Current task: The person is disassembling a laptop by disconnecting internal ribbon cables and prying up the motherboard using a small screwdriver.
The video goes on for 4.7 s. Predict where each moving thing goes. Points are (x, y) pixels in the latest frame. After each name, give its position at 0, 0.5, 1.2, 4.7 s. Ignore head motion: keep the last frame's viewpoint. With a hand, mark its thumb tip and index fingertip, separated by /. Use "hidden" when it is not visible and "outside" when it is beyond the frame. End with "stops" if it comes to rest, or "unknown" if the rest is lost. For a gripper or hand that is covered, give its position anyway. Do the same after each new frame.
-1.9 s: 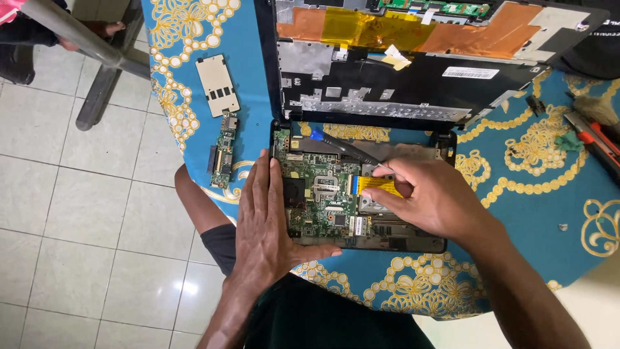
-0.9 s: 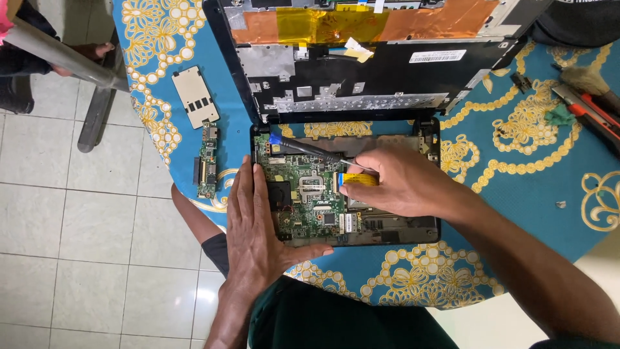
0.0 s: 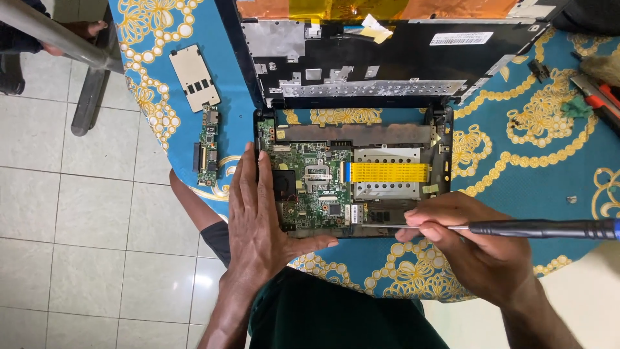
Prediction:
small screwdriver with black handle and blue cap: (504, 228) (503, 230) (489, 260) (423, 262)
left hand: (339, 238)/(263, 156) (338, 239)/(263, 158) (337, 243)/(262, 156) (313, 223)/(323, 199)
right hand: (429, 229)/(415, 217) (432, 225)/(416, 218) (416, 249)/(396, 218) (518, 325)/(541, 306)

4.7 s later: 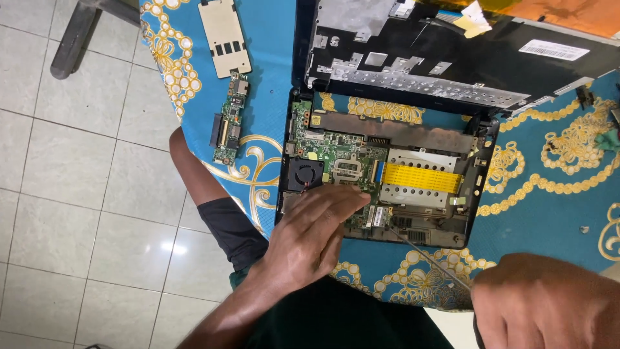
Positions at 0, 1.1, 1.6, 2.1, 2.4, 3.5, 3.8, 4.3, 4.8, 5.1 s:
small screwdriver with black handle and blue cap: (455, 279) (441, 297) (461, 289) (469, 296) (463, 320) (534, 306) (450, 274) (360, 246) (301, 222) (294, 223)
left hand: (341, 223)/(360, 200) (343, 229)/(363, 209) (351, 230)/(367, 209) (357, 229)/(370, 210) (380, 253)/(396, 232) (437, 263)/(438, 241) (404, 250)/(423, 241) (399, 256)/(407, 237) (401, 250)/(407, 233) (397, 243)/(409, 226)
right hand: outside/(580, 342) outside outside outside outside (507, 328)/(603, 301) outside (398, 246)/(400, 229) (517, 228)/(514, 218) (598, 240)/(603, 233)

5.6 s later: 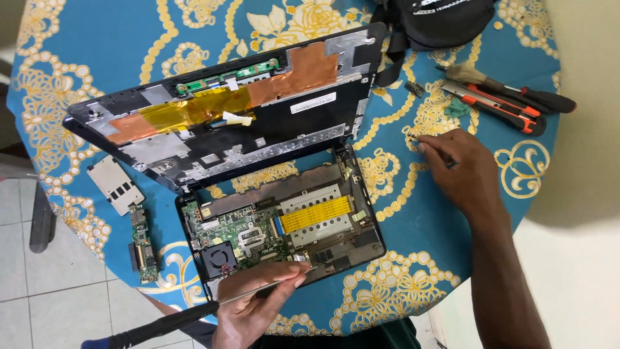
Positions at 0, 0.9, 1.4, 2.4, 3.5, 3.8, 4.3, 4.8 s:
small screwdriver with black handle and blue cap: (189, 316) (142, 328) outside outside outside outside outside outside
small wireless card with white label: (301, 258) (301, 258) (301, 258) (305, 258) (294, 246) (295, 252) (296, 250) hidden
left hand: (298, 283)/(297, 268) (271, 283)/(270, 271) (252, 317)/(255, 304) (254, 321)/(249, 312) (253, 318)/(251, 308) (252, 321)/(250, 311) (258, 327)/(253, 314) (255, 325)/(251, 317)

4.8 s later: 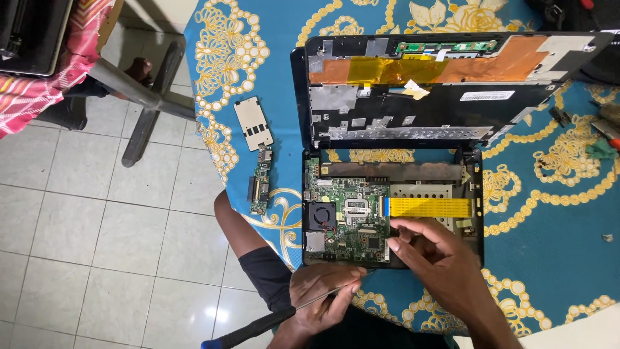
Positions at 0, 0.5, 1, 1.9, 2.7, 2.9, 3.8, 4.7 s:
small screwdriver with black handle and blue cap: (276, 318) (278, 317) (277, 326) (267, 316) (258, 172) (264, 169) (271, 175) (275, 175)
left hand: (357, 282)/(356, 274) (360, 282)/(357, 274) (357, 280)/(356, 272) (354, 281)/(349, 269) (297, 217)/(276, 233) (306, 217)/(295, 211) (304, 216)/(297, 210) (303, 214)/(295, 197)
right hand: (394, 244)/(389, 223) (385, 242)/(395, 216) (379, 246)/(388, 219) (386, 248)/(388, 231) (384, 242)/(386, 235) (380, 243)/(385, 221) (383, 242)/(383, 221) (398, 243)/(390, 217)

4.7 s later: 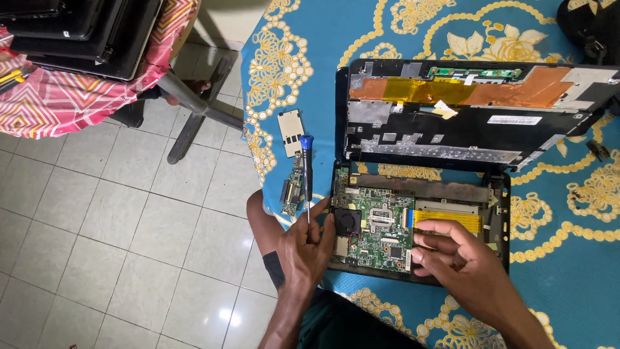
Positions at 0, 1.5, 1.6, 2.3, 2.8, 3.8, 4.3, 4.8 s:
small screwdriver with black handle and blue cap: (308, 179) (313, 184) (314, 183) (315, 182) (295, 177) (313, 124) (318, 121) (318, 124)
yellow ribbon cable: (448, 219) hidden hidden (422, 214) stops
left hand: (330, 218)/(324, 201) (330, 211)/(327, 237) (331, 209)/(327, 237) (333, 211)/(330, 235) (327, 215)/(325, 228) (332, 181)/(312, 186) stops
right hand: (418, 255)/(413, 230) (403, 214)/(413, 215) (405, 214)/(415, 215) (407, 219)/(413, 219) (409, 213)/(415, 216) (413, 219)/(418, 211) (407, 220)/(413, 218) (409, 227)/(417, 216)

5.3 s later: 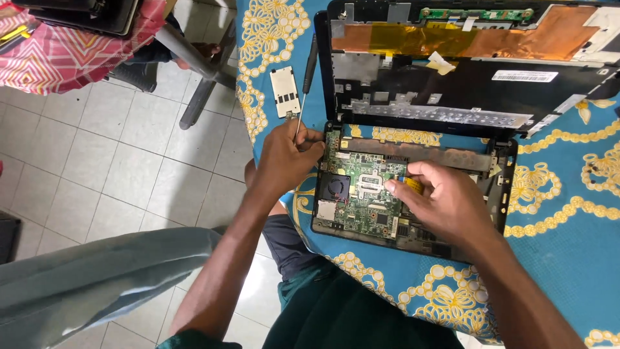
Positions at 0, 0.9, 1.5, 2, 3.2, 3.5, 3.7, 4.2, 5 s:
small screwdriver with black handle and blue cap: (308, 80) (310, 84) (311, 91) (292, 169) (287, 169) (287, 168) (289, 169) (292, 166) (299, 128)
left hand: (319, 145)/(306, 149) (320, 149)/(307, 153) (319, 151)/(309, 161) (321, 227)/(306, 204) (317, 226)/(302, 196) (316, 225)/(303, 196) (317, 227)/(304, 196) (315, 221)/(310, 204) (318, 172)/(312, 190)
right hand: (393, 192)/(409, 175) (398, 187)/(409, 172) (390, 188)/(409, 169) (388, 183)/(419, 155) (395, 187)/(402, 159) (397, 188)/(405, 171) (395, 191)/(414, 171) (385, 187)/(404, 167) (390, 181)/(401, 161)

